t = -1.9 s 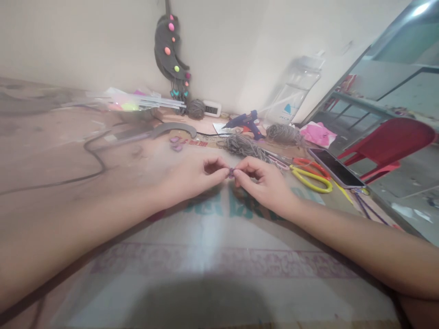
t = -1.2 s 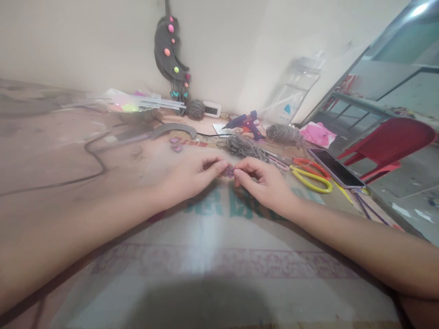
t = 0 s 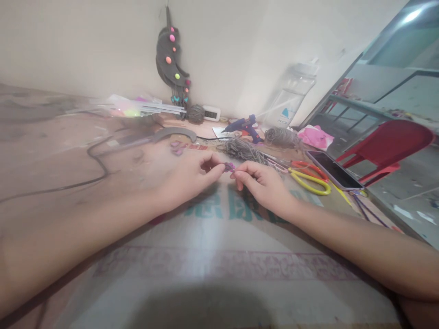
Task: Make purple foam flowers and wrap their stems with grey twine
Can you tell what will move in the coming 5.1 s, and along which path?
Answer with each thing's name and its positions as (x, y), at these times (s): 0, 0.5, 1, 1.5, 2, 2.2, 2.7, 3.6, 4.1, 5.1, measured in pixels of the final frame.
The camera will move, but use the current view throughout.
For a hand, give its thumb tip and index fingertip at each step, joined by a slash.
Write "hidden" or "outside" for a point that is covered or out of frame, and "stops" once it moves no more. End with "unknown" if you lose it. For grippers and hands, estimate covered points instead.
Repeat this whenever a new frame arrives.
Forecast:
blue hot glue gun: (241, 124) (241, 124) (241, 124) (241, 124) (241, 124) (241, 124) (241, 124) (243, 124) (247, 120) (268, 169)
left hand: (225, 167)/(223, 175) (228, 170)/(227, 177) (229, 171)/(226, 178) (230, 171)/(230, 175) (229, 173)/(224, 180) (227, 174)/(223, 180) (224, 170)/(220, 179) (223, 171)/(220, 179) (223, 172)/(220, 179) (217, 167)/(214, 176)
right hand: (235, 173)/(239, 186) (235, 173)/(241, 188) (232, 177)/(232, 186) (235, 172)/(237, 183) (237, 168)/(234, 172) (232, 175)/(233, 170) (239, 167)/(234, 161) (254, 134)/(254, 121) (241, 130)/(245, 132) (253, 178)/(257, 178)

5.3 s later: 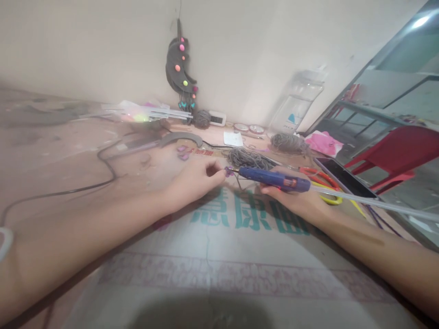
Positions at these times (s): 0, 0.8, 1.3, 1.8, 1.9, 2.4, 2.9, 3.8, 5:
blue hot glue gun: (273, 179) (272, 179) (272, 178) (272, 179) (272, 179) (272, 179) (271, 178) (280, 107) (251, 130)
pink thread snips: (283, 170) (283, 170) (283, 170) (283, 170) (283, 170) (283, 170) (283, 170) (283, 170) (275, 164)
right hand: (257, 187)/(265, 187) (258, 186)/(268, 188) (257, 185)/(270, 188) (257, 186)/(271, 189) (257, 186)/(271, 189) (258, 186)/(269, 189) (257, 185)/(271, 189) (270, 118)/(272, 121) (281, 168)/(278, 172)

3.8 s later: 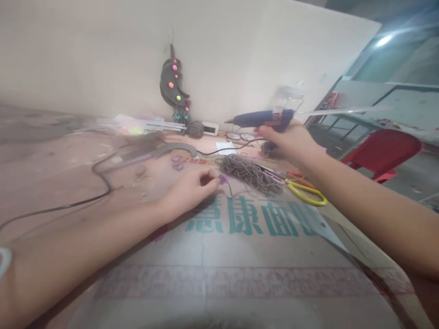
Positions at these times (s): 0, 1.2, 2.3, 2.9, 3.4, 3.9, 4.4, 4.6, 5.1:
purple foam flower with grey twine stem: (223, 179) (223, 180) (225, 185) (229, 181) (230, 182) (231, 183) stops
blue hot glue gun: (264, 120) (240, 140) stops
pink thread snips: (271, 175) (265, 170) (243, 183) hidden hidden hidden hidden hidden hidden
left hand: (220, 181)/(215, 190) (219, 181)/(215, 190) (220, 185)/(217, 193) (222, 183)/(219, 191) (223, 182)/(220, 191) (226, 182)/(225, 189) (227, 189)/(225, 193) (226, 190)/(225, 194) (225, 187)/(223, 193)
right hand: (256, 129)/(259, 131) (271, 173)/(268, 177) (250, 181)/(238, 180) (231, 192)/(237, 181) (231, 187)/(236, 198) (234, 186)/(233, 187) (234, 185)/(236, 187) (233, 186)/(235, 188) (237, 181)/(233, 188)

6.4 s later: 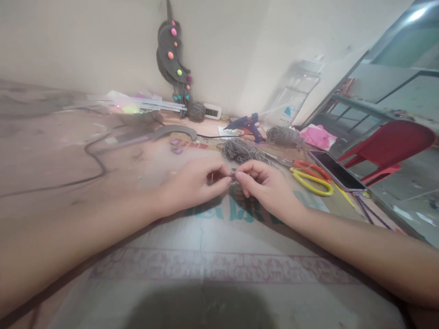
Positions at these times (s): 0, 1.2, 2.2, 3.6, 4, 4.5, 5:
purple foam flower with grey twine stem: (233, 176) (231, 168) (231, 165) (230, 168) (231, 168) (233, 173) (234, 174)
left hand: (228, 180)/(225, 185) (223, 169)/(221, 177) (223, 167)/(221, 175) (223, 171)/(220, 177) (223, 173)/(222, 179) (227, 176)/(223, 183) (228, 179)/(223, 185)
right hand: (234, 173)/(236, 179) (243, 165)/(242, 171) (235, 181)/(233, 159) (237, 179)/(238, 164) (238, 176)/(235, 165) (241, 173)/(240, 177) (233, 179)/(233, 177)

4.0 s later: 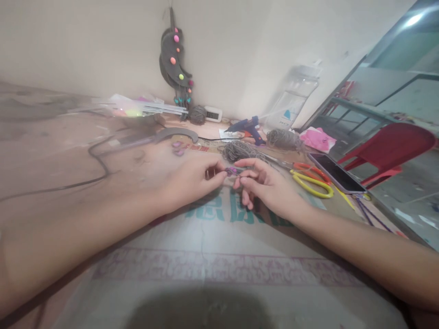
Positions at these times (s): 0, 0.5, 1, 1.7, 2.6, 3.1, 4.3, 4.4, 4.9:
purple foam flower with grey twine stem: (232, 170) (233, 175) (235, 176) (235, 183) (234, 176) (233, 180) stops
left hand: (223, 175)/(223, 181) (228, 178)/(223, 185) (229, 181)/(224, 187) (230, 185)/(225, 190) (229, 179)/(225, 185) (231, 183)/(226, 189) (230, 179)/(228, 186) stops
right hand: (238, 178)/(235, 167) (242, 176)/(241, 179) (234, 181)/(233, 179) (238, 177)/(239, 183) (235, 186)/(234, 175) (237, 178)/(237, 182) (237, 178)/(232, 175) (237, 180)/(232, 175) (267, 143)/(267, 137)

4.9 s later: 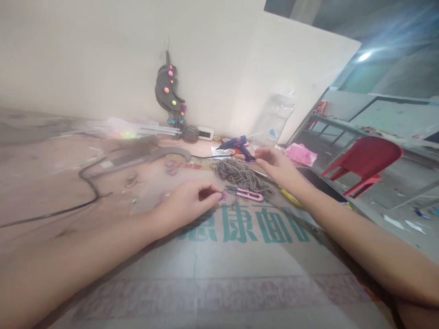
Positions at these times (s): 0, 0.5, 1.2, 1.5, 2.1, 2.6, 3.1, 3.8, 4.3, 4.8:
purple foam flower with grey twine stem: (223, 196) (224, 195) (224, 197) (224, 195) (224, 194) (222, 198) (233, 206) stops
blue hot glue gun: (235, 144) (235, 143) (232, 135) (218, 136) (265, 89) (272, 133) (303, 53) (310, 52) (309, 60) (285, 96)
left hand: (222, 194)/(220, 202) (222, 193)/(218, 202) (222, 194)/(219, 204) (222, 194)/(220, 203) (221, 194)/(220, 201) (218, 195)/(223, 200) (196, 164)/(198, 164) (216, 153)/(216, 150) (213, 148)/(213, 155) (191, 131)/(192, 135)
right hand: (255, 160)/(255, 154) (233, 151)/(237, 147) (229, 143)/(230, 149) (215, 147)/(221, 147) (250, 112)/(252, 123) (256, 145)/(256, 147) (271, 81)/(272, 91) (278, 72)/(279, 84) (278, 80)/(281, 90) (267, 107)/(271, 113)

